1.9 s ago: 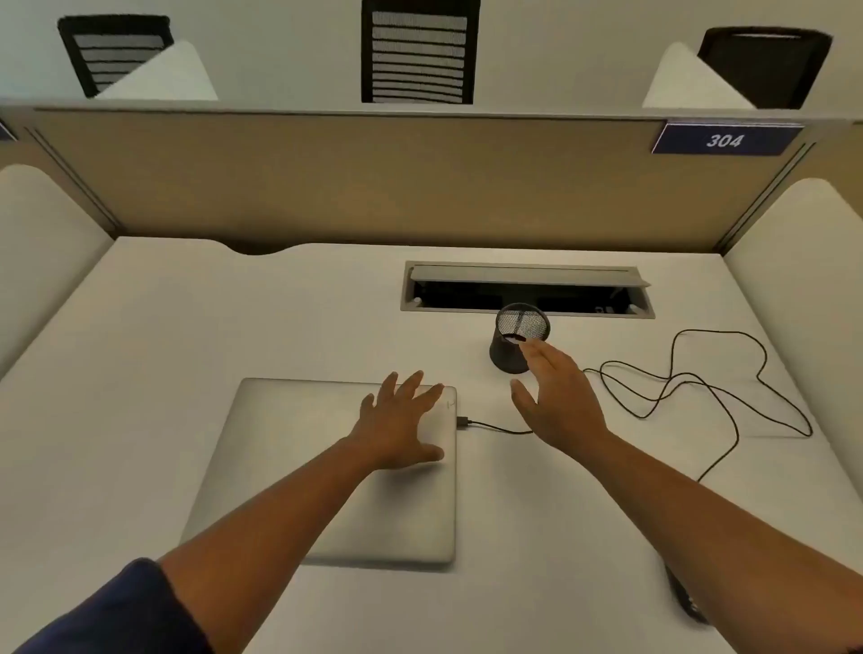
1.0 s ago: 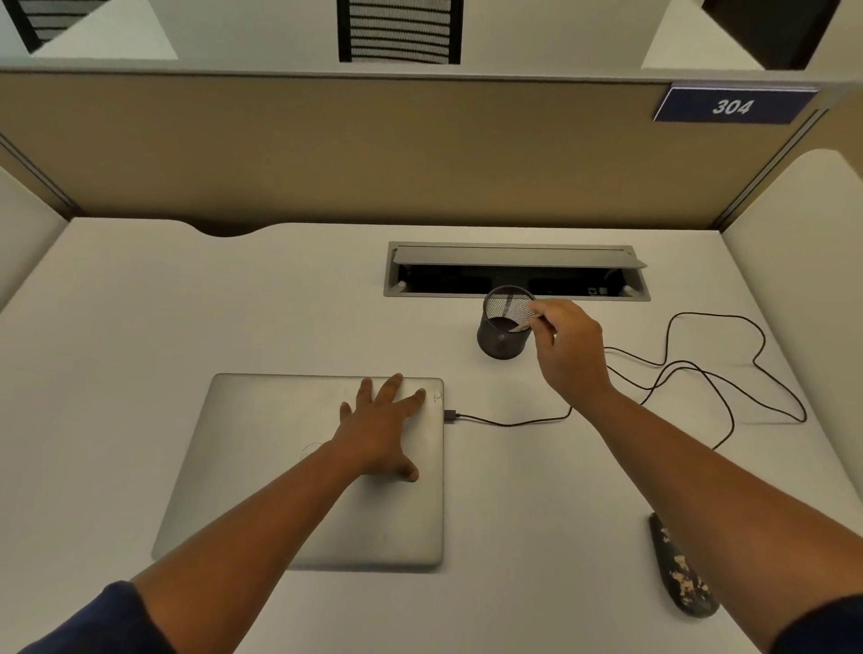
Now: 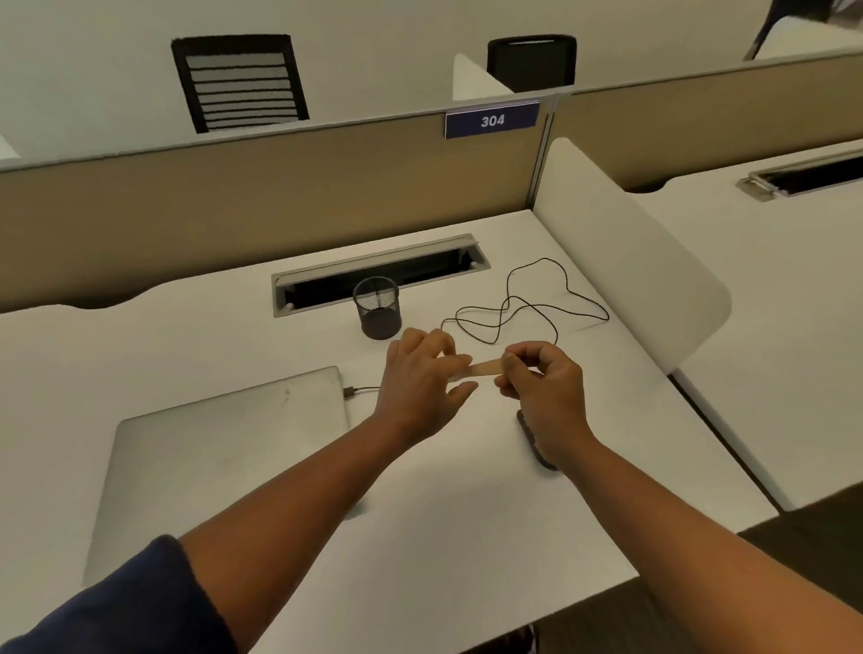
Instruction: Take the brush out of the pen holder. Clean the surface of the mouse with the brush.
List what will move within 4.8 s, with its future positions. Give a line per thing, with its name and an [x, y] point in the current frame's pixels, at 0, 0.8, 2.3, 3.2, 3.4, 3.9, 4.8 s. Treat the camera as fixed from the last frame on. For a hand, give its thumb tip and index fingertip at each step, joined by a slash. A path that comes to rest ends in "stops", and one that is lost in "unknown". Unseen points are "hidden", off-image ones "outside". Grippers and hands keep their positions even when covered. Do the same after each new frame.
small wooden-handled brush with pink bristles: [485, 368] [623, 437] [643, 492] outside outside outside outside
black wired computer mouse: [537, 442] [537, 442] [551, 449] outside outside outside outside
left hand: [472, 385]/[468, 366] [568, 488]/[517, 375] [565, 499]/[526, 388] outside/[704, 601] outside outside outside
right hand: [514, 360]/[511, 356] [632, 436]/[620, 432] [657, 492]/[643, 490] outside outside outside outside

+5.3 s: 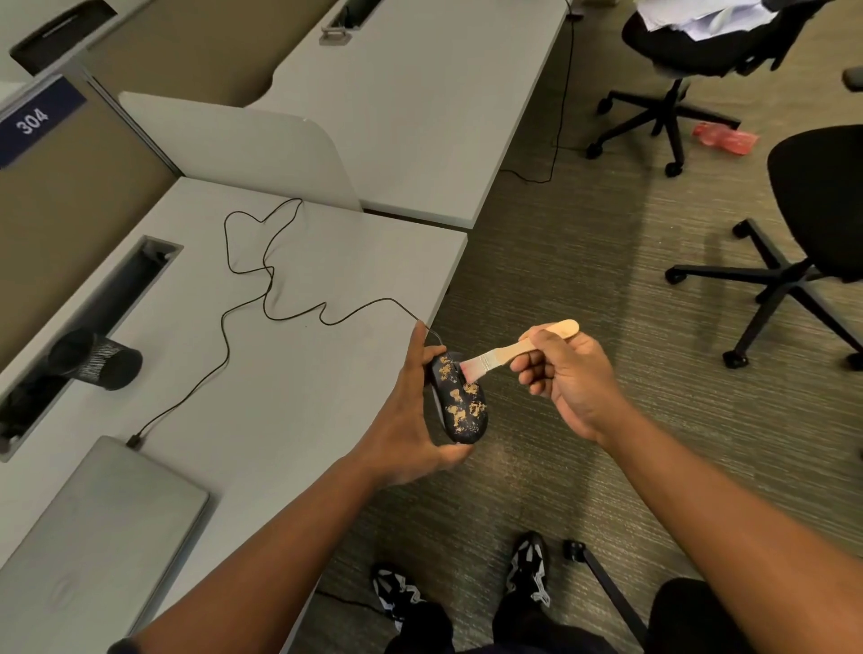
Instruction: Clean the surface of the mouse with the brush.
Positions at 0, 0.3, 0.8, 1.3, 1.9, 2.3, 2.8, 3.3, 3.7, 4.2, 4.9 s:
small wooden-handled brush with pink bristles: [520, 348] [528, 351] [521, 360] [524, 370] [539, 366] [538, 364] [523, 377] [517, 377] [501, 390] [509, 395] [515, 380]
black wired computer mouse: [458, 398] [456, 395] [456, 397] [454, 397] [454, 389] [453, 385] [452, 381] [454, 383] [454, 383] [455, 381] [453, 388]
left hand: [475, 447]/[424, 322] [474, 445]/[422, 322] [473, 447]/[418, 323] [474, 447]/[418, 326] [473, 442]/[417, 322] [473, 436]/[415, 319] [476, 433]/[414, 315] [479, 433]/[417, 315] [475, 433]/[412, 320] [479, 430]/[415, 318] [477, 437]/[414, 324]
right hand: [533, 334]/[519, 339] [539, 340]/[523, 342] [534, 346]/[518, 351] [539, 354]/[523, 360] [551, 352]/[533, 358] [549, 350]/[531, 356] [537, 358]/[519, 368] [525, 367]/[511, 370] [502, 382]/[493, 386] [508, 394]/[501, 398] [518, 370]/[508, 375]

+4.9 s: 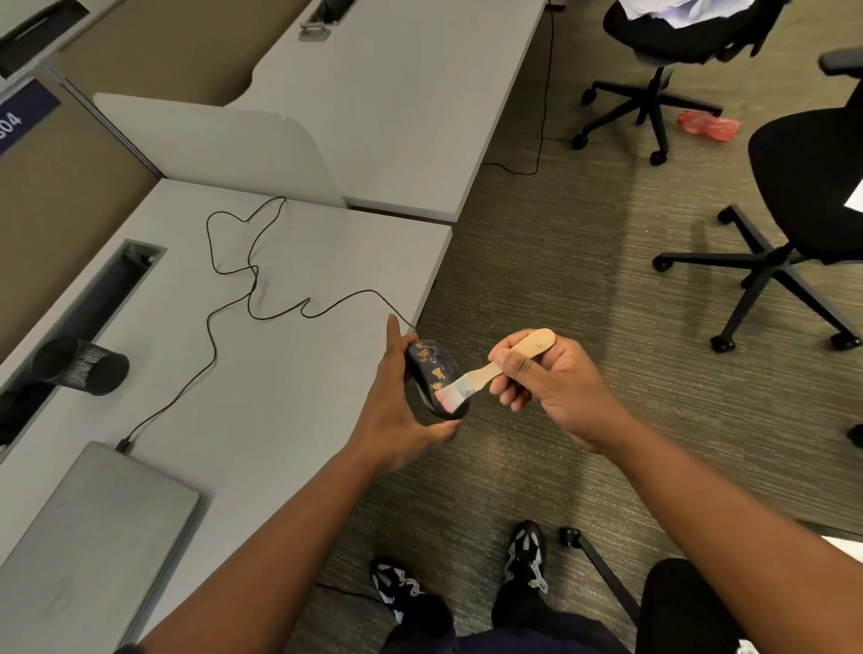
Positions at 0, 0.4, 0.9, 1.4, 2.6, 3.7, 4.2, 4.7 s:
small wooden-handled brush with pink bristles: [496, 368] [500, 370] [526, 356] [490, 361] [497, 354] [511, 343] [479, 357] [471, 375]
black wired computer mouse: [437, 379] [437, 377] [440, 375] [442, 379] [447, 387] [453, 392] [450, 394] [442, 392]
left hand: [462, 427]/[396, 317] [465, 425]/[395, 315] [468, 428]/[399, 313] [466, 428]/[404, 316] [471, 437]/[411, 321] [472, 449]/[424, 329] [463, 446]/[406, 328] [457, 440]/[394, 326]
right hand: [498, 358]/[490, 363] [507, 359]/[499, 362] [532, 344]/[523, 348] [505, 348]/[488, 354] [512, 341]/[494, 345] [524, 334]/[508, 332] [476, 365]/[464, 353] [473, 385]/[456, 369]

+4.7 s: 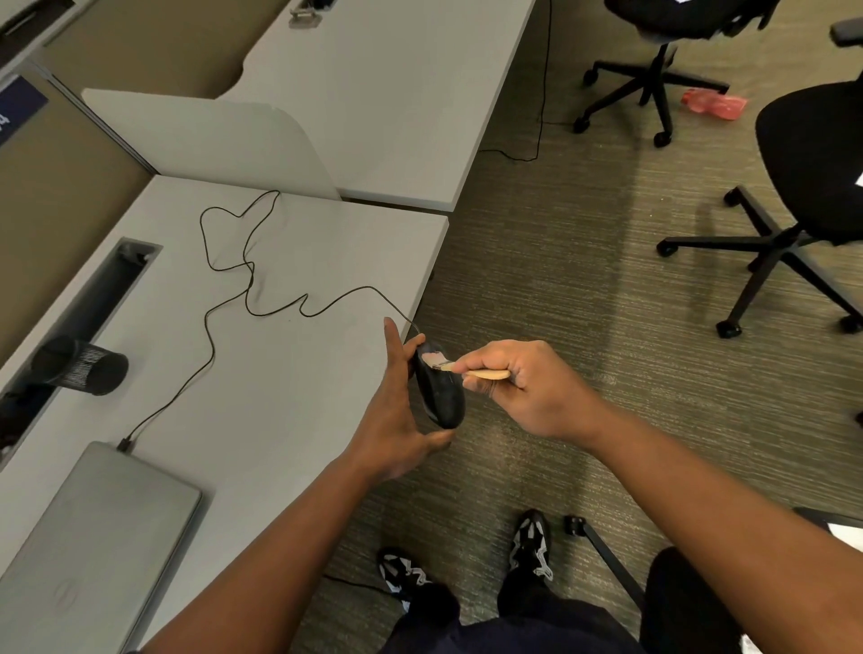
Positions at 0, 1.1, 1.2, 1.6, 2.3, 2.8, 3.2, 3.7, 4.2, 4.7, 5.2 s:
small wooden-handled brush with pink bristles: [467, 369] [512, 389] [519, 373] [506, 353] [502, 379] [512, 364] [498, 363] [494, 399] [498, 390] [493, 369] [491, 371]
left hand: [455, 435]/[388, 321] [464, 426]/[381, 313] [465, 427]/[384, 313] [463, 435]/[392, 316] [461, 436]/[386, 319] [463, 440]/[396, 320] [464, 443]/[394, 323] [463, 442]/[394, 323] [464, 441]/[392, 322] [468, 439]/[395, 318] [473, 432]/[394, 315]
right hand: [468, 380]/[451, 364] [508, 401]/[500, 395] [512, 384]/[509, 381] [505, 360]/[499, 350] [507, 368]/[496, 375] [510, 358]/[501, 363] [500, 361]/[490, 359] [491, 398]/[483, 397] [498, 400]/[486, 398] [487, 373]/[474, 360] [481, 375]/[472, 361]

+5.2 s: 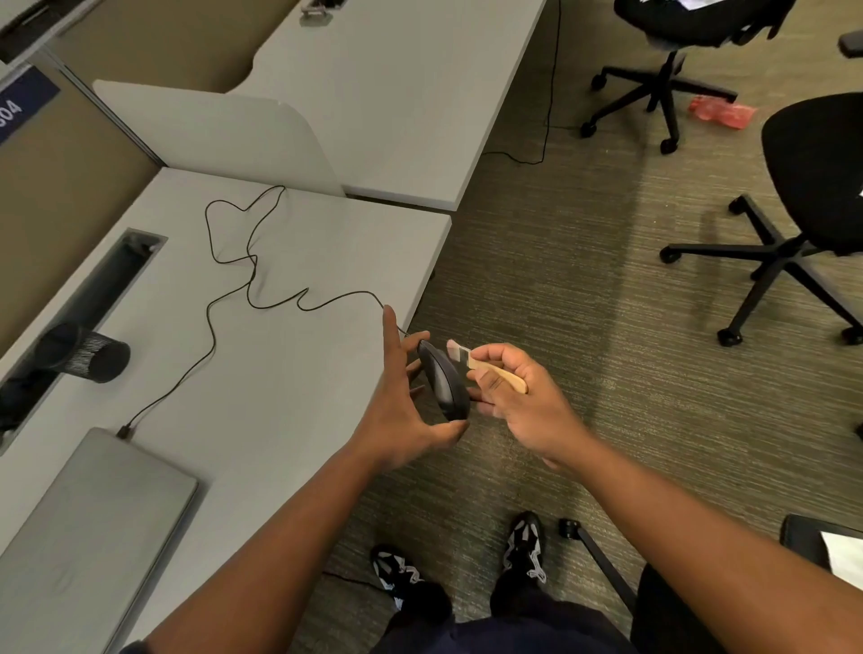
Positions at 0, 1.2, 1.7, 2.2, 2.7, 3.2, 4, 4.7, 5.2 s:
small wooden-handled brush with pink bristles: [487, 368] [492, 367] [493, 330] [496, 332] [490, 348] [505, 377] [493, 339] [484, 348] [487, 345]
left hand: [467, 427]/[393, 310] [464, 430]/[395, 314] [467, 433]/[410, 311] [472, 437]/[412, 316] [465, 431]/[418, 315] [465, 425]/[439, 329] [463, 421]/[410, 302] [464, 424]/[405, 304] [465, 428]/[413, 309]
right hand: [477, 371]/[468, 357] [482, 373]/[477, 359] [488, 327]/[480, 330] [494, 327]/[481, 339] [485, 346]/[478, 353] [505, 378]/[498, 388] [490, 339]/[484, 349] [486, 345]/[477, 355] [488, 343]/[477, 352]

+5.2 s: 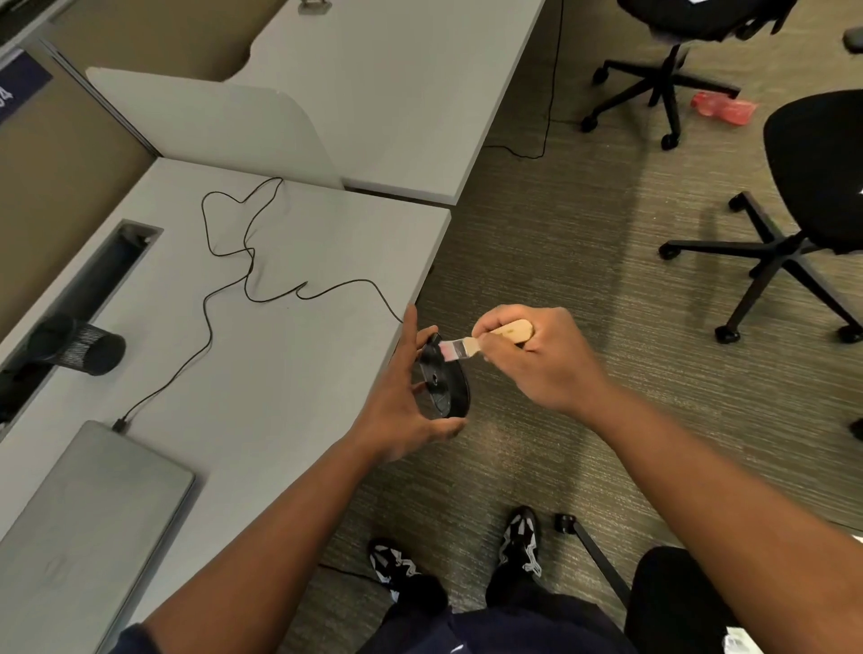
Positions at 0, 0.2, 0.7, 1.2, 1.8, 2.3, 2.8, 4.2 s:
small wooden-handled brush with pink bristles: [487, 341] [485, 368] [493, 371] [493, 371] [492, 337] [488, 355] [494, 371] [487, 377]
black wired computer mouse: [444, 379] [440, 372] [432, 373] [436, 367] [437, 368] [439, 372] [435, 371] [426, 355]
left hand: [463, 424]/[412, 304] [461, 423]/[408, 303] [457, 414]/[441, 326] [462, 414]/[421, 306] [462, 412]/[425, 308] [464, 419]/[426, 314] [457, 411]/[437, 321] [408, 339]/[418, 321]
right hand: [488, 339]/[476, 348] [487, 363]/[480, 376] [491, 362]/[485, 372] [487, 359]/[487, 375] [490, 334]/[481, 345] [488, 351]/[482, 365] [496, 363]/[488, 378] [487, 379]/[476, 382]

